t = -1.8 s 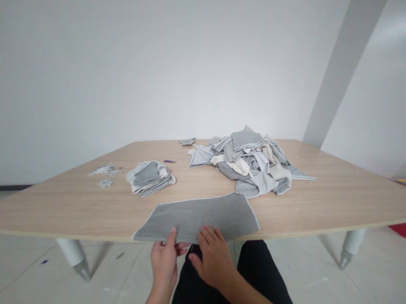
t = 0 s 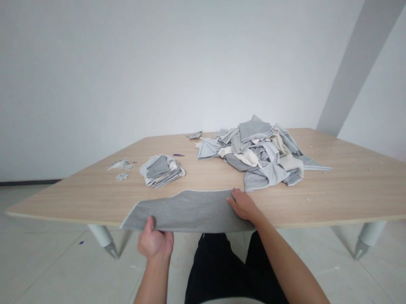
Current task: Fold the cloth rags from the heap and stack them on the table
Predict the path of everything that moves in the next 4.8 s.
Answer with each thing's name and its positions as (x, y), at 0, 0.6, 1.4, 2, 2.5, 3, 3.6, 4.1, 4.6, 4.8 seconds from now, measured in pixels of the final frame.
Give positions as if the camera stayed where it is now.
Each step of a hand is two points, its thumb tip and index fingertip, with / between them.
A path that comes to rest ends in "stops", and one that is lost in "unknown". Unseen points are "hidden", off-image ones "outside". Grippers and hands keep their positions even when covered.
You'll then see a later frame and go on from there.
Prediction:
grey cloth rag with white edging: (189, 212) (232, 213) (231, 203) (229, 211) (227, 212) (222, 212) (222, 212) (223, 212) (224, 213) (226, 214)
left hand: (153, 215)/(145, 209) (232, 221)/(232, 200) (233, 214)/(233, 198) (206, 224)/(194, 219) (207, 220)/(200, 218) (203, 221)/(196, 215) stops
right hand: (226, 200)/(229, 194) (252, 181)/(239, 183) (253, 182)/(241, 183) (246, 184)/(241, 186) (243, 187)/(241, 184) (226, 218)/(224, 209) (231, 217)/(228, 219) (226, 235)/(222, 225) (214, 272)/(216, 232) (211, 298)/(201, 258)

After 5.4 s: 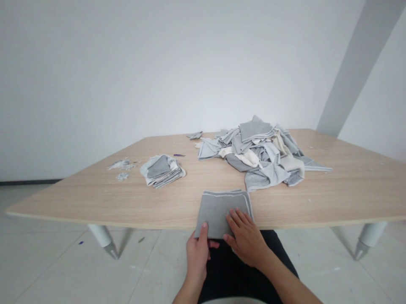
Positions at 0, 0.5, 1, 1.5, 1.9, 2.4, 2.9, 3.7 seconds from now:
grey cloth rag with white edging: (224, 213) (207, 207) (225, 203) (226, 208) (226, 222) (212, 229) (222, 223) (232, 233)
left hand: (207, 224)/(211, 231) (189, 203)/(191, 199) (221, 227)/(234, 211) (239, 259)/(238, 222) (227, 255)/(231, 236) (214, 238)/(220, 241) (220, 246)/(224, 243) (213, 254)/(220, 251)
right hand: (226, 236)/(226, 217) (217, 227)/(220, 211) (227, 227)/(224, 211) (238, 227)/(235, 238) (229, 232)/(225, 232) (222, 258)/(219, 245) (224, 247)/(221, 250) (238, 229)/(232, 224)

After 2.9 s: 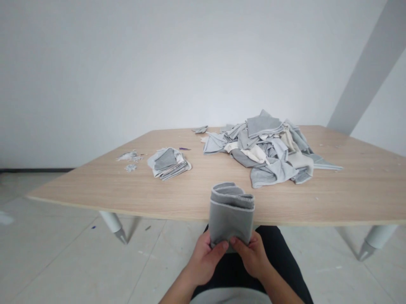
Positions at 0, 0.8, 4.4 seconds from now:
grey cloth rag with white edging: (231, 217) (237, 228) (138, 182)
grey cloth rag with cream back: (250, 155) (250, 155) (247, 139)
left hand: (226, 240)/(229, 237) (219, 247)/(225, 244) (215, 115)/(214, 124)
right hand: (230, 240)/(227, 243) (244, 224)/(239, 219) (243, 221)/(239, 209)

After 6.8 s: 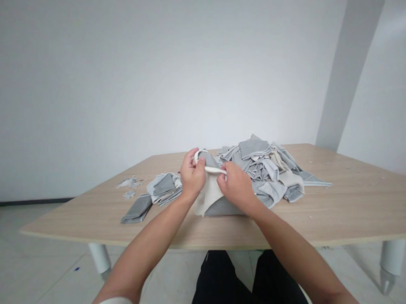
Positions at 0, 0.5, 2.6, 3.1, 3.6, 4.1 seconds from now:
grey cloth rag with cream back: (214, 189) (217, 173) hidden hidden (216, 197) (215, 188)
left hand: (204, 158)/(199, 149) (194, 137)/(191, 137) unknown
right hand: (223, 174)/(221, 171) (230, 106)/(222, 99) unknown

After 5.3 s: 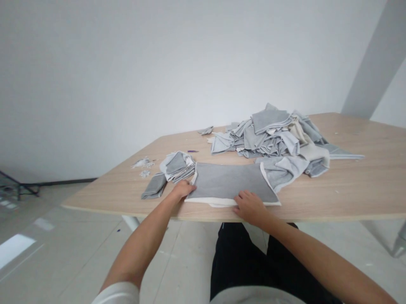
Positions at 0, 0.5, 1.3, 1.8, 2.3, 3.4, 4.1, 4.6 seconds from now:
grey cloth rag with cream back: (230, 183) (235, 187) (240, 187) (227, 193) (226, 198) (245, 281) (245, 278) (242, 283)
left hand: (196, 188)/(191, 190) (199, 186)/(199, 184) (202, 182)/(199, 182) (194, 174)/(191, 171) (124, 160)/(125, 158) (233, 224)/(237, 208) (232, 226)/(234, 220) (226, 224)/(229, 216)
right hand: (235, 208)/(237, 204) (212, 206)/(211, 205) (213, 197)/(212, 196) (215, 171)/(213, 171) (291, 108)/(293, 111) (232, 217)/(236, 231) (241, 232)/(255, 237) (239, 238)/(244, 234)

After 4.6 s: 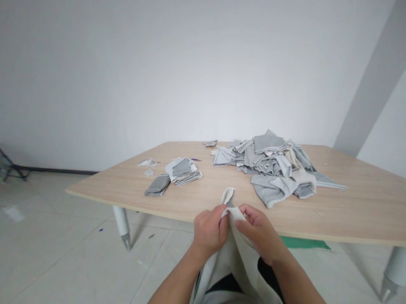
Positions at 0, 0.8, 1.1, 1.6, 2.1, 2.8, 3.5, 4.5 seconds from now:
grey cloth rag with cream back: (233, 258) (234, 260) (235, 260) (235, 267) (234, 272) (233, 276) (221, 268) (226, 172)
left hand: (225, 216)/(228, 212) (227, 218)/(228, 215) (227, 218)/(229, 214) (233, 224)/(235, 227) (242, 230)/(235, 235) (240, 236)/(232, 234) (216, 228)/(226, 231) (183, 141)/(179, 141)
right hand: (235, 222)/(239, 222) (238, 217)/(239, 220) (243, 209)/(247, 215) (232, 212)/(237, 222) (234, 217)/(233, 228) (229, 227)/(229, 226) (236, 259)/(234, 264) (286, 129)/(282, 131)

